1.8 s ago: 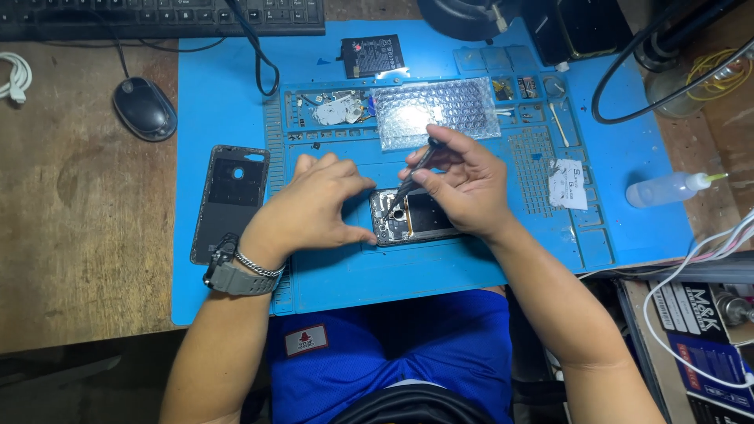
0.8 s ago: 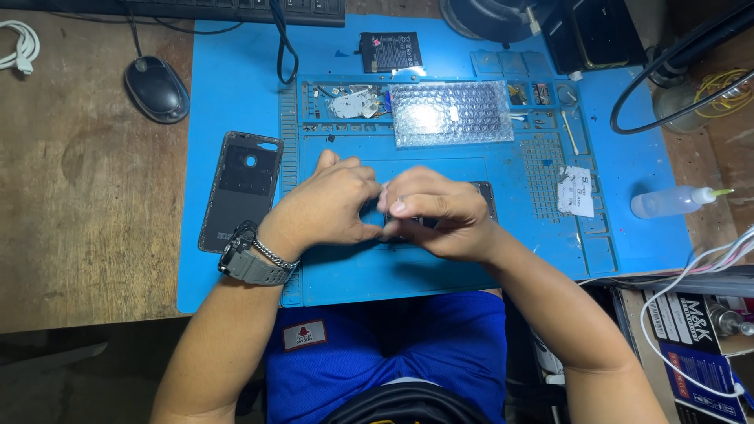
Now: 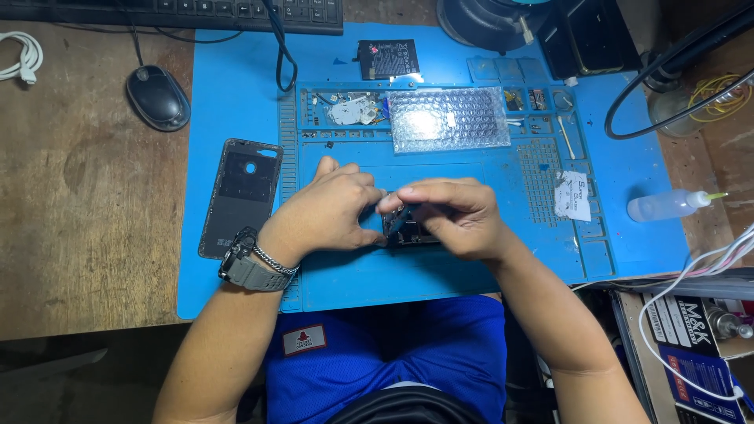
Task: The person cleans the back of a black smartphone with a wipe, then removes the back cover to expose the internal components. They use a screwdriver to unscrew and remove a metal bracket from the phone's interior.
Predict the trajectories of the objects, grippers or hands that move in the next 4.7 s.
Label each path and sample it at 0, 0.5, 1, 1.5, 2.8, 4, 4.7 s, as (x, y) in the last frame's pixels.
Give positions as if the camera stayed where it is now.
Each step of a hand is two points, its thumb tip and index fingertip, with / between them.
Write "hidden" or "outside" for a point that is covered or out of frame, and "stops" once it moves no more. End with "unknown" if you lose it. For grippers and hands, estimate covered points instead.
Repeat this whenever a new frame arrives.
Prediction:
black precision screwdriver: (398, 221) (398, 220) (400, 222) (402, 218) (424, 185) (415, 202) (412, 221)
left hand: (387, 243)/(373, 210) (388, 242)/(374, 209) (387, 243)/(373, 211) (387, 246)/(382, 208) (388, 243)/(385, 242) (375, 240)/(381, 228) (378, 242)/(386, 229)
right hand: (399, 225)/(398, 204) (397, 220)/(395, 208) (403, 219)/(399, 211) (406, 224)/(408, 205) (414, 204)/(438, 142) (412, 214)/(431, 165) (409, 220)/(412, 197)

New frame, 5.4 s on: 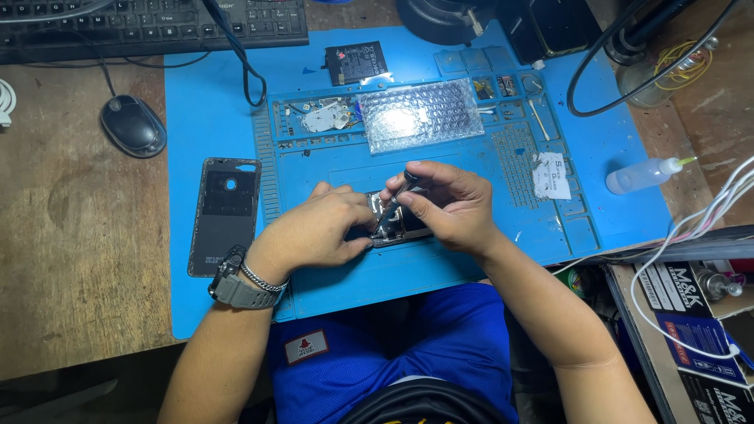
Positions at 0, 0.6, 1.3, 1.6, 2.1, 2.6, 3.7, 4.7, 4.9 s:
black precision screwdriver: (395, 203) (435, 175) (413, 195) (405, 195) (409, 193) (406, 202) (390, 213) (399, 220) (398, 219)
left hand: (369, 243)/(373, 232) (370, 234)/(363, 241) (369, 238)/(363, 234) (358, 231)/(359, 231) (321, 201)/(324, 197) (377, 276)/(382, 245) (374, 258)/(381, 254) (187, 410)/(186, 376) (309, 351)/(304, 338)
right hand: (396, 202)/(401, 169) (447, 161)/(465, 122) (412, 188)/(422, 152) (407, 186)/(418, 151) (414, 182)/(425, 147) (411, 188)/(421, 154) (382, 230)/(379, 203) (401, 209)/(392, 206) (400, 210)/(390, 197)

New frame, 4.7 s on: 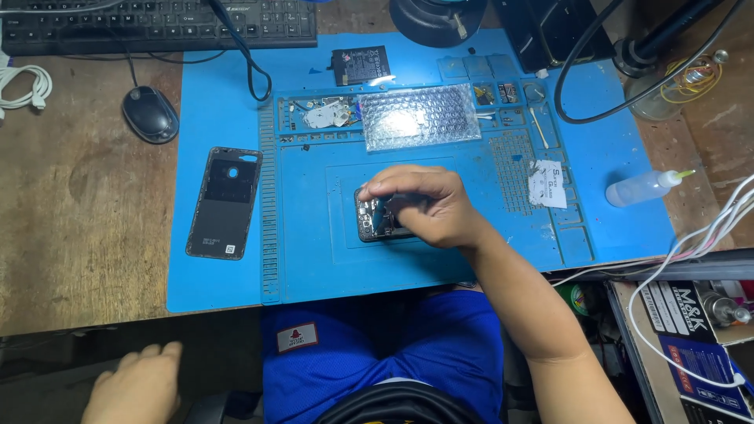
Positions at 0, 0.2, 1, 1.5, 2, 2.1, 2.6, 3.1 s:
black precision screwdriver: (381, 212) (380, 212) (383, 198) (401, 188) (398, 195) (397, 197) (401, 216) (395, 215)
left hand: (178, 385)/(181, 354) (290, 335)/(287, 322) (369, 246)/(371, 230) (321, 215)/(328, 209) (316, 199)/(322, 192) (318, 198)/(325, 192) (311, 207)/(326, 188) (372, 263)/(382, 242)
right hand: (385, 202)/(373, 197) (383, 204)/(372, 189) (380, 196)/(374, 161) (400, 182)/(396, 144) (396, 190)/(388, 157) (395, 194)/(387, 163) (396, 220)/(395, 206) (393, 225)/(391, 198)

